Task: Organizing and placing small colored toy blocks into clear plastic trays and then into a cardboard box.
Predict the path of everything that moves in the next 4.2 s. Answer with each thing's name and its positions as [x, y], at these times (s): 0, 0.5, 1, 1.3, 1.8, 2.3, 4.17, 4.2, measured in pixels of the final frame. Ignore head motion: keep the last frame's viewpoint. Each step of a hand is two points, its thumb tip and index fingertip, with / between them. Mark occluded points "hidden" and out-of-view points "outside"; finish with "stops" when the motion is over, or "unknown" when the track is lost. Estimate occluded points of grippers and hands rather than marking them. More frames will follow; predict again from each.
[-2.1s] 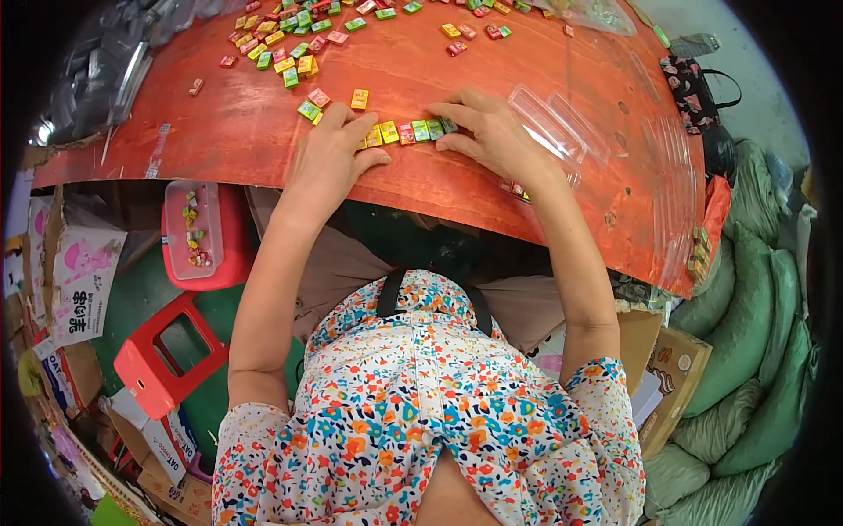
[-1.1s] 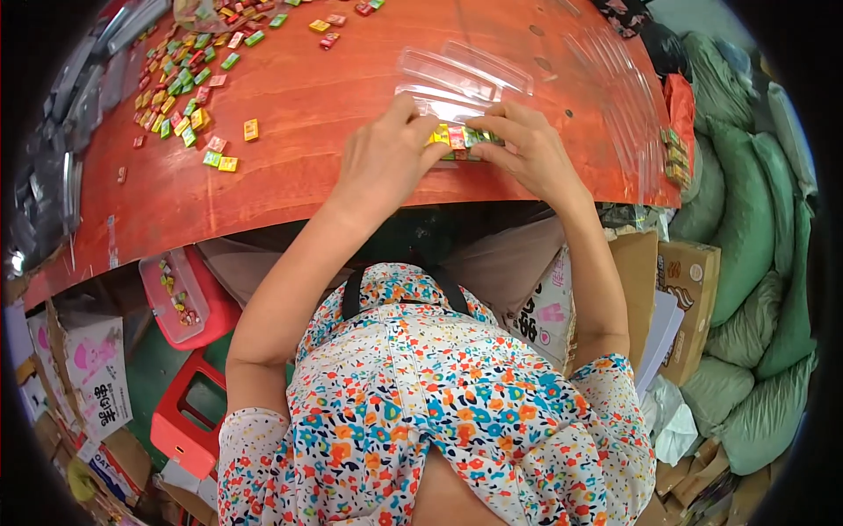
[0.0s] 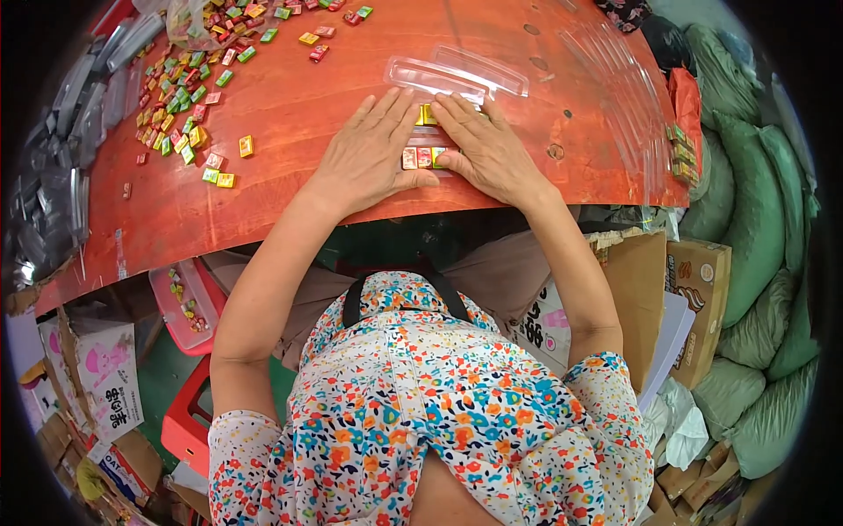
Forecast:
left hand: [432, 182]/[412, 101] [336, 163]/[303, 122] [237, 181]/[208, 166] [232, 186]/[217, 162] [223, 188]/[213, 167] [266, 178]/[254, 166] [268, 176]/[240, 161] [267, 176]/[240, 161]
right hand: [435, 158]/[434, 104] [411, 128]/[403, 87] [257, 139]/[244, 126] [254, 156]/[236, 148] [212, 105]/[200, 97] [282, 134]/[285, 129] [309, 53]/[316, 38] [309, 61]/[314, 46]

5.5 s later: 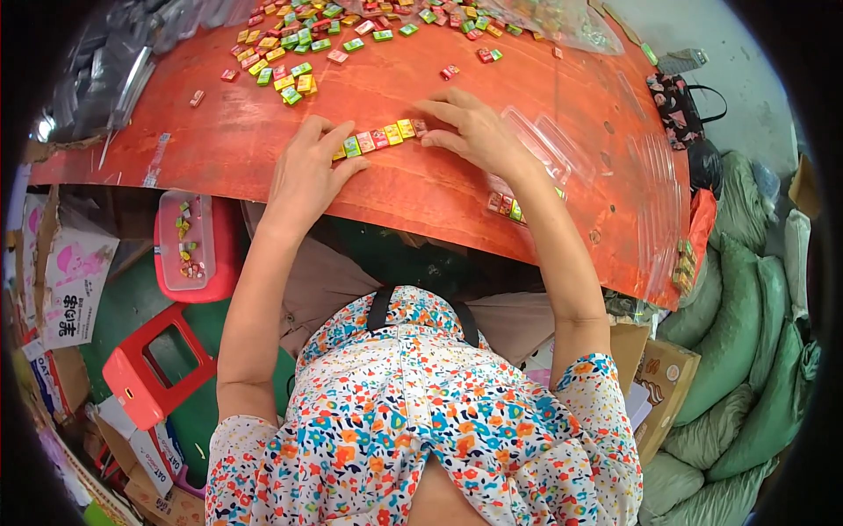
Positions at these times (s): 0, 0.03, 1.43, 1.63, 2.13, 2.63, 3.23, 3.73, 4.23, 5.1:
clear plastic tray: [527, 177] [527, 177] [527, 177] [527, 177] [532, 185] [522, 200] stops
clear plastic tray: [535, 143] [535, 143] [530, 141] [531, 141] [522, 144] [527, 168] stops
clear plastic tray: [564, 147] [564, 147] [564, 147] [564, 147] [562, 132] [494, 91] [501, 98] stops
row of colored toy blocks: [520, 175] [520, 175] [520, 175] [520, 175] [534, 186] [523, 200] stops
row of colored toy blocks: [379, 138] [381, 137] [536, 141] [536, 141] [528, 145] [529, 170] stops
left hand: [360, 160]/[349, 125] [360, 159]/[350, 124] [493, 162]/[507, 107] [497, 166]/[504, 108] [528, 223]/[530, 157] [491, 190]/[483, 120] [325, 140]/[323, 100] [313, 176]/[326, 141] [382, 169]/[376, 145] [379, 114]/[376, 101]
right hand: [423, 133]/[415, 105] [421, 135]/[412, 106] [525, 180]/[543, 146] [524, 182]/[541, 146] [552, 157]/[550, 134] [453, 71]/[446, 59] [329, 101]/[310, 73] [424, 125]/[417, 102] [415, 147]/[423, 128] [404, 123]/[396, 106]

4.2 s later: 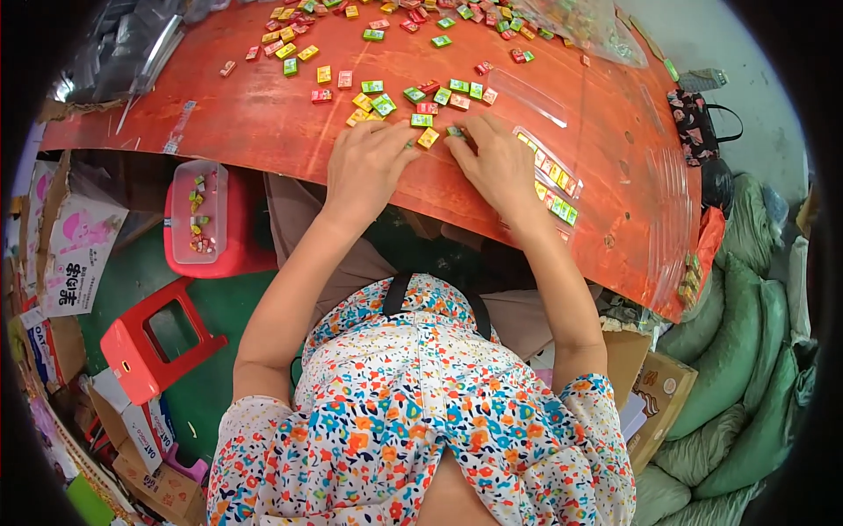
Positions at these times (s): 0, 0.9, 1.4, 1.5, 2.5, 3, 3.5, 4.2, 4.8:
left hand: [411, 155]/[408, 132] [411, 102]/[410, 89] [386, 129]/[393, 110] [384, 161]/[396, 137] [438, 131]/[437, 122] [423, 159]/[424, 143] [405, 149]/[404, 131] [408, 181]/[398, 137] [391, 139]/[386, 103]
right hand: [445, 138]/[453, 120] [436, 113]/[429, 96] [439, 111]/[431, 97] [451, 120]/[445, 100] [478, 152]/[469, 126] [465, 148]/[460, 125] [488, 116]/[485, 102] [482, 157]/[472, 131] [477, 163]/[469, 129]

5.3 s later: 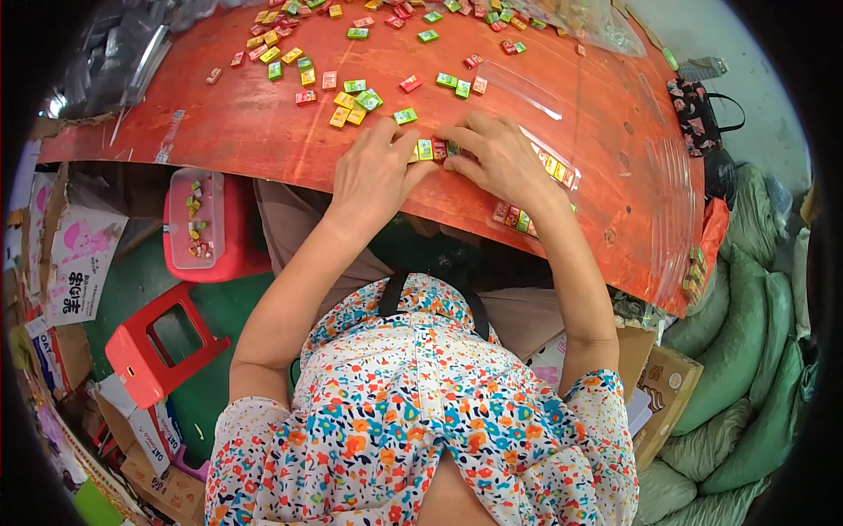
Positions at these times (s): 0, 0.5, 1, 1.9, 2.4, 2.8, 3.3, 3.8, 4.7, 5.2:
clear plastic tray: [523, 92] [523, 92] [523, 92] [523, 92] [511, 69] stops
row of colored toy blocks: [427, 150] [425, 151] [430, 151] [432, 151] [432, 151] [432, 151] [429, 150] [427, 149] [489, 155] [510, 58]
left hand: [425, 166]/[410, 136] [412, 83]/[406, 74] [364, 66]/[359, 50] [376, 132]/[373, 110] [362, 159]/[358, 138] [365, 174]/[362, 151] [345, 161]/[345, 138] [394, 175]/[390, 133] [467, 162]/[458, 140] [499, 68]/[489, 53]
right hand: [450, 161]/[442, 131] [470, 146]/[469, 122] [471, 148]/[468, 124] [487, 95]/[474, 80] [488, 96]/[480, 84] [477, 95]/[488, 81] [375, 174]/[374, 149] [460, 167]/[455, 132] [500, 168]/[503, 145] [521, 67]/[514, 47]

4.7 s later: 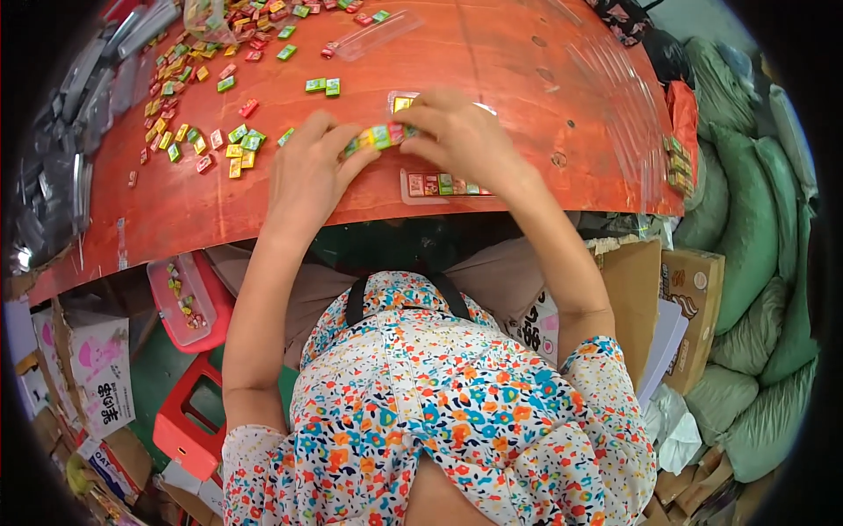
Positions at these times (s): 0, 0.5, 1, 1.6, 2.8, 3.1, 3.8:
clear plastic tray of colored blocks: [454, 184] [454, 184] [454, 184] [454, 184] [452, 117] [438, 115] [412, 70]
clear plastic tray: [457, 148] [457, 148] [457, 148] [457, 148] [448, 123] [436, 122] [405, 77]
clear plastic tray: [440, 108] [440, 108] [440, 108] [448, 114] [451, 129] [438, 127] [417, 83]
clear plastic tray: [377, 36] [377, 36] [375, 35] [427, 71] [427, 71] [427, 71] [418, 87]
row of colored toy blocks: [379, 137] [376, 30] [375, 34] [427, 70] [427, 70] [427, 70] hidden
left hand: [367, 151]/[351, 134] [372, 44]/[358, 35] [394, 80]/[356, 31] [393, 114]/[377, 87] [407, 112]/[383, 109] [404, 116]/[376, 105] [358, 68]/[355, 75]
right hand: [404, 142]/[398, 118] [397, 32]/[382, 16] [398, 42]/[387, 15] [482, 99]/[482, 77] [489, 116]/[499, 104] [474, 113]/[486, 101] [437, 70]/[444, 85]

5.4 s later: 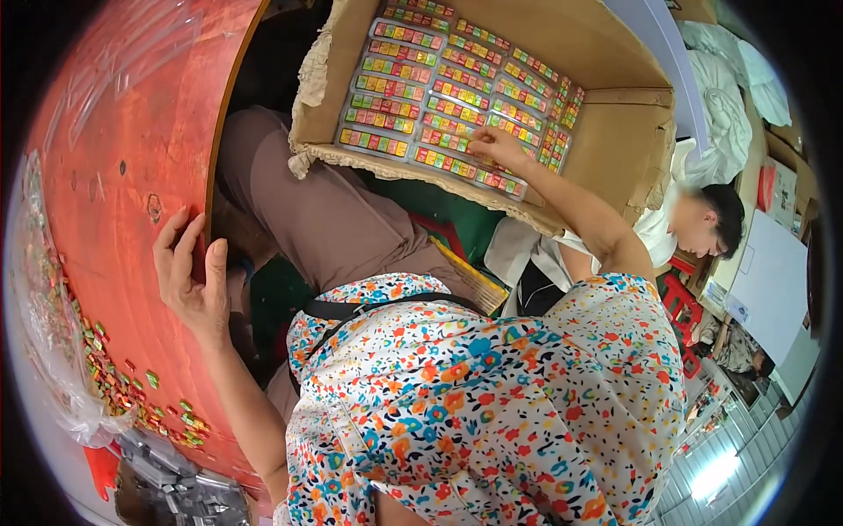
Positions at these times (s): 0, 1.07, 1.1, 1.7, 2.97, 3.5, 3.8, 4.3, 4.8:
clear plastic tray: hidden hidden hidden hidden [78, 175] [191, 305] [191, 305] [178, 284] [162, 252]
clear plastic tray: hidden hidden hidden hidden hidden [111, 56] [108, 80] [108, 253] [116, 260]
left hand: [217, 236]/[197, 215] [206, 266]/[171, 257] [191, 282]/[156, 281] [188, 382]/[170, 395] [196, 390]/[180, 397] unknown
right hand: [469, 142]/[470, 137] [454, 33]/[451, 17] [445, 17]/[441, 0] [121, 289]/[112, 281] [79, 205]/[81, 179] [84, 91]/[92, 56] [88, 112]/[98, 76] [108, 275]/[93, 252] [115, 256]/[105, 256]

